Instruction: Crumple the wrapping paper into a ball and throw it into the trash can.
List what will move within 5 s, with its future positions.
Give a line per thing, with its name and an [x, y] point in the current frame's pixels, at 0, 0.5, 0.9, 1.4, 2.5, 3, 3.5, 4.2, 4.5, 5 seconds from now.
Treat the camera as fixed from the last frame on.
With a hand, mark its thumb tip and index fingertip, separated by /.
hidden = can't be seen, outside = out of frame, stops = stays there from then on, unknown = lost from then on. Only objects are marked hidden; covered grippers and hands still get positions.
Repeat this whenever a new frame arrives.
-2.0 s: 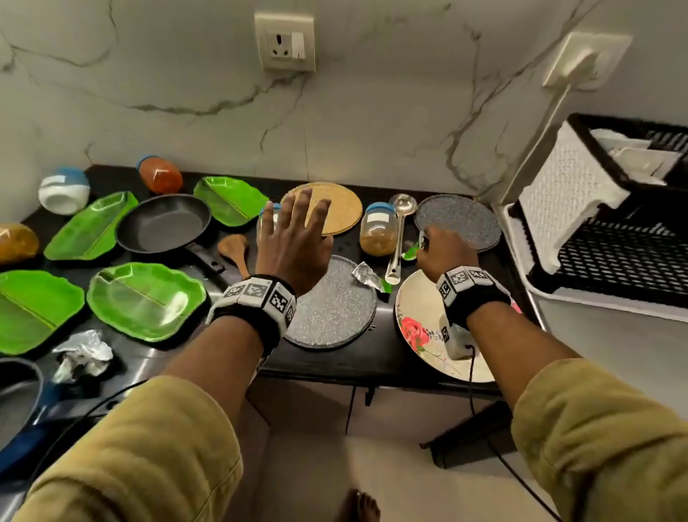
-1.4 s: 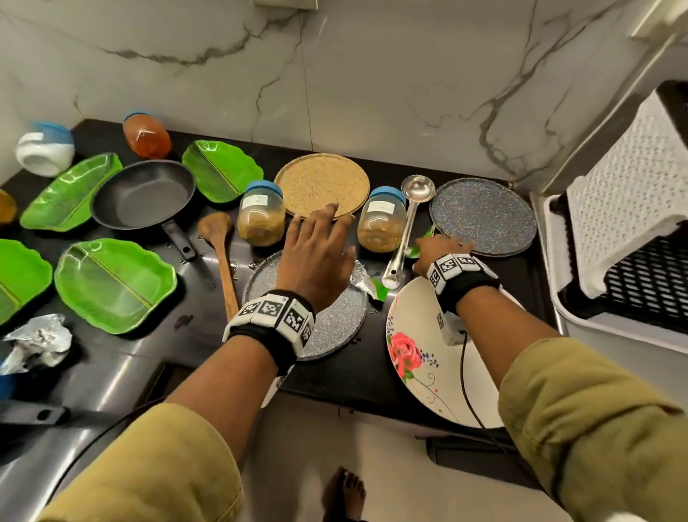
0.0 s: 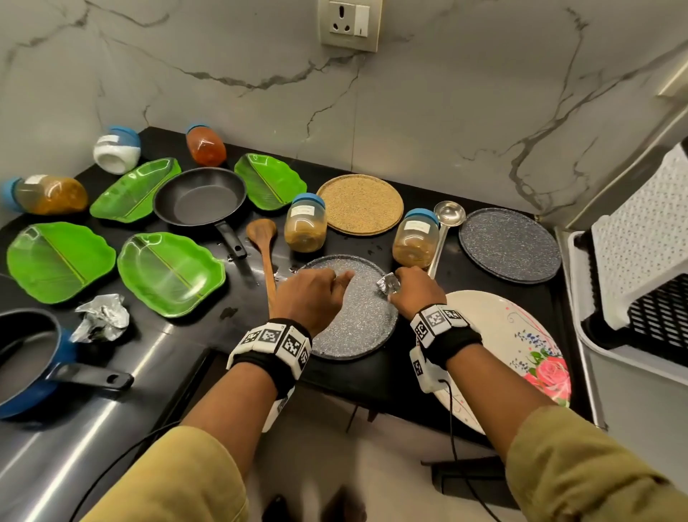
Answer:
small green wrapper: hidden hidden [295, 273] [165, 297] hidden outside hidden hidden hidden hidden
small silver and green wrapper: [388, 284] [370, 272] hidden hidden hidden hidden hidden hidden hidden hidden
crumpled silver foil wrapper: [102, 317] [102, 317] [102, 317] [102, 317] [95, 320] outside outside outside outside outside
left hand: [349, 271]/[325, 295] [309, 256]/[313, 283] [310, 251]/[307, 277] [163, 295]/[172, 293] outside outside outside outside outside outside
right hand: [392, 293]/[395, 287] [375, 282]/[380, 273] [312, 288]/[312, 291] [239, 315]/[235, 314] [108, 324]/[103, 306] [26, 306]/[13, 306] outside outside outside outside

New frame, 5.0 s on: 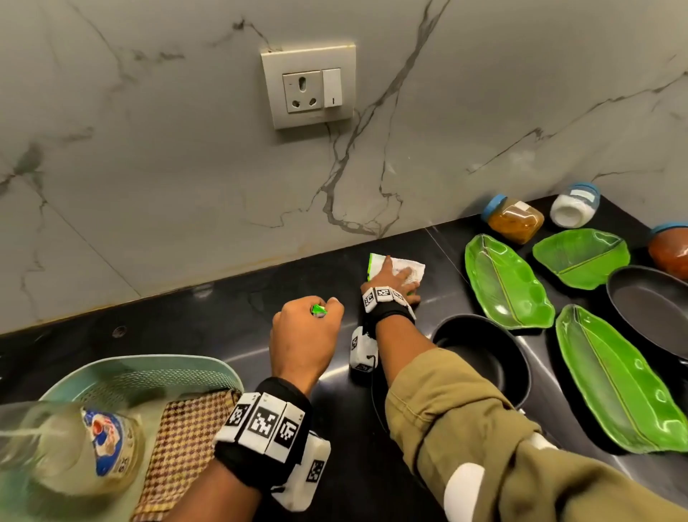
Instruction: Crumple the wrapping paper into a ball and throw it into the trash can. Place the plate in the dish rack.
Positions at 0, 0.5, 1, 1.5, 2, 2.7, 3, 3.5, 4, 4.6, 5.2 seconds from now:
crumpled silver foil wrapper: [318, 310] [321, 328] [345, 487] outside hidden outside outside hidden hidden hidden hidden
white and green wrapper: [396, 269] [369, 285] [398, 349] outside outside hidden hidden hidden hidden hidden hidden
left hand: [331, 299]/[319, 333] [340, 307]/[330, 346] [366, 435]/[360, 481] outside outside outside outside outside outside outside outside
right hand: [364, 285]/[385, 262] [368, 291]/[372, 289] [406, 407]/[402, 399] outside outside outside outside outside outside outside outside

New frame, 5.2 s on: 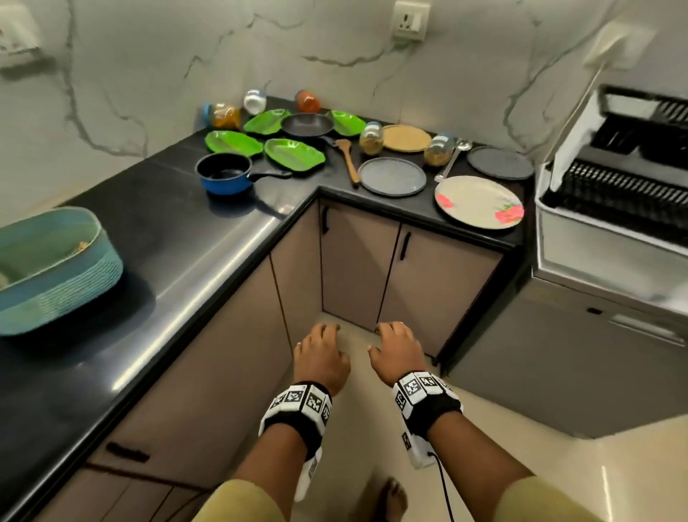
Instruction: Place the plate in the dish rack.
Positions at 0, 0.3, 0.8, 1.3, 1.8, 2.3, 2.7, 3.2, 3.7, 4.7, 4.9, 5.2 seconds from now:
white plate with pink roses: [478, 202] [478, 202] [478, 202] [478, 202] [474, 209] [509, 208] [569, 205] outside outside outside outside outside
left hand: [340, 350]/[336, 324] [380, 284]/[374, 262] [427, 225]/[423, 208] [447, 197]/[441, 198] [464, 191]/[456, 194] [489, 183]/[483, 187] [531, 158]/[523, 161] [671, 138]/[665, 140] outside outside outside outside
right hand: [371, 344]/[377, 327] [403, 282]/[409, 266] [448, 228]/[457, 216] [497, 216]/[507, 214] [512, 220]/[513, 226] [560, 201]/[556, 205] [637, 208]/[626, 208] outside outside outside outside outside

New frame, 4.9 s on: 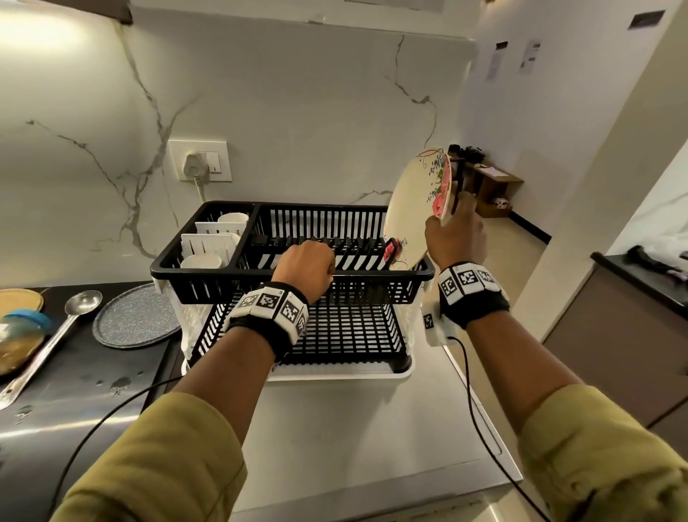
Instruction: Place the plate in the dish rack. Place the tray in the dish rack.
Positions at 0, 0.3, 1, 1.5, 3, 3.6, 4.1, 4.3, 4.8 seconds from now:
white plate with pink roses: [417, 212] [408, 181] stops
grey speckled round tray: outside outside outside outside [23, 457] [48, 448] [39, 440] [29, 419] [25, 390]
tan speckled round tray: [17, 301] [17, 301] [17, 301] [17, 301] [17, 301] [17, 301] outside outside [19, 316]
left hand: [329, 271]/[330, 275] [313, 308]/[319, 303] outside outside outside outside outside outside outside
right hand: [438, 219]/[455, 202] [355, 283]/[355, 298] outside outside [82, 399]/[81, 400] [123, 398]/[127, 397] [127, 392]/[125, 393] [115, 378]/[118, 377] [117, 375]/[115, 373]

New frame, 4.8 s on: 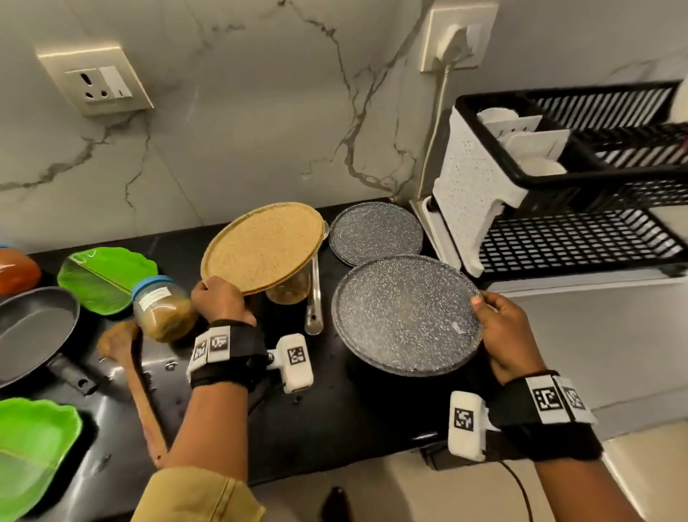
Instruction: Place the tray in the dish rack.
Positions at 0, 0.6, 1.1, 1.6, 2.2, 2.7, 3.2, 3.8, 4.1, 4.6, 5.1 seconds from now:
grey speckled round tray: [407, 314] outside outside outside outside outside outside outside outside hidden hidden
tan speckled round tray: [263, 248] [465, 223] [589, 144] [641, 106] [687, 94] outside outside outside outside outside hidden
left hand: [216, 279]/[220, 281] [405, 258]/[412, 248] [527, 149]/[526, 142] [570, 112]/[581, 102] [605, 95]/[626, 89] outside/[686, 93] [683, 163]/[681, 168] [676, 166]/[676, 172] outside/[686, 168] [518, 262]/[517, 259] [338, 325]/[336, 329]
right hand: [468, 296]/[460, 294] outside outside outside outside outside outside outside outside [561, 268]/[567, 273] [411, 265]/[413, 272]

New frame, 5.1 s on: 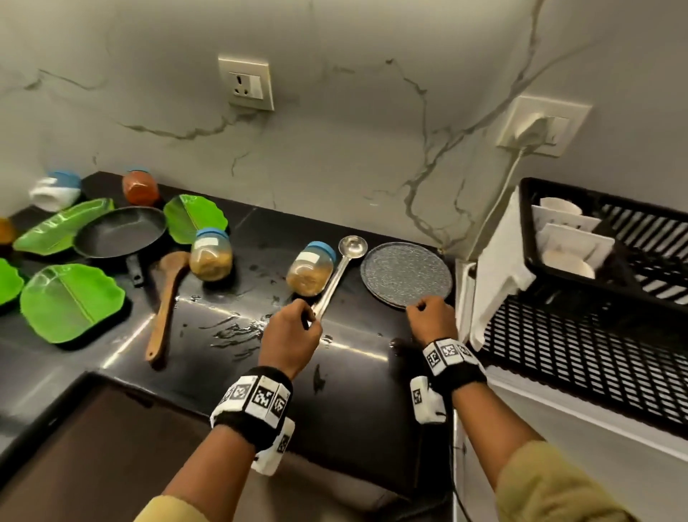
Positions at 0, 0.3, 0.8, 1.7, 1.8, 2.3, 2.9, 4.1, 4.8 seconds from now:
grey speckled round tray: [406, 274] [406, 274] [403, 269] [319, 238] [283, 242] [173, 252] [108, 276] [161, 336] [330, 381]
left hand: [317, 320]/[312, 322] [282, 311]/[278, 314] [301, 298]/[298, 300] [235, 302]/[232, 304] [204, 302]/[200, 303] [94, 293]/[89, 295] [23, 312]/[22, 311] [65, 378]/[75, 378] [258, 418]/[257, 404]
right hand: [413, 308]/[412, 315] [418, 300]/[419, 305] [428, 290]/[440, 299] [363, 256]/[363, 247] [324, 253]/[324, 246] [216, 247]/[222, 241] [157, 262]/[157, 255] [219, 316]/[217, 308] [417, 385]/[408, 373]

